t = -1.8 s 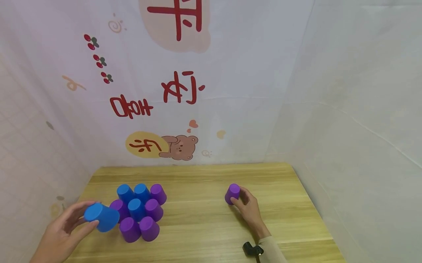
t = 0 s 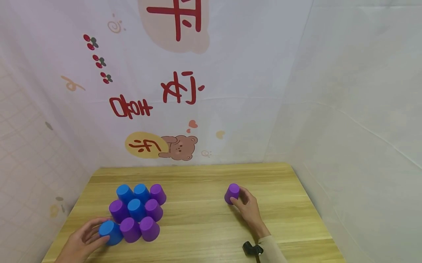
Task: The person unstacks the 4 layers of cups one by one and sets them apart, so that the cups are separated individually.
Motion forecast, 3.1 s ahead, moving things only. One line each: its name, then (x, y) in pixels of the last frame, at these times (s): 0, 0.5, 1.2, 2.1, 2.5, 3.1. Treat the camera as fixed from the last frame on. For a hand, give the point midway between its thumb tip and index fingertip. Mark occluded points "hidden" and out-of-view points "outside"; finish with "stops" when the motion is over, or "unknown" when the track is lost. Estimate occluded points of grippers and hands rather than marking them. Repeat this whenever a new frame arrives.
purple plastic cup: (232, 194) (232, 192) (223, 188) (192, 185) (181, 191) (175, 193)
right hand: (233, 195) (233, 194) (223, 188) (191, 185) (179, 190) (172, 193)

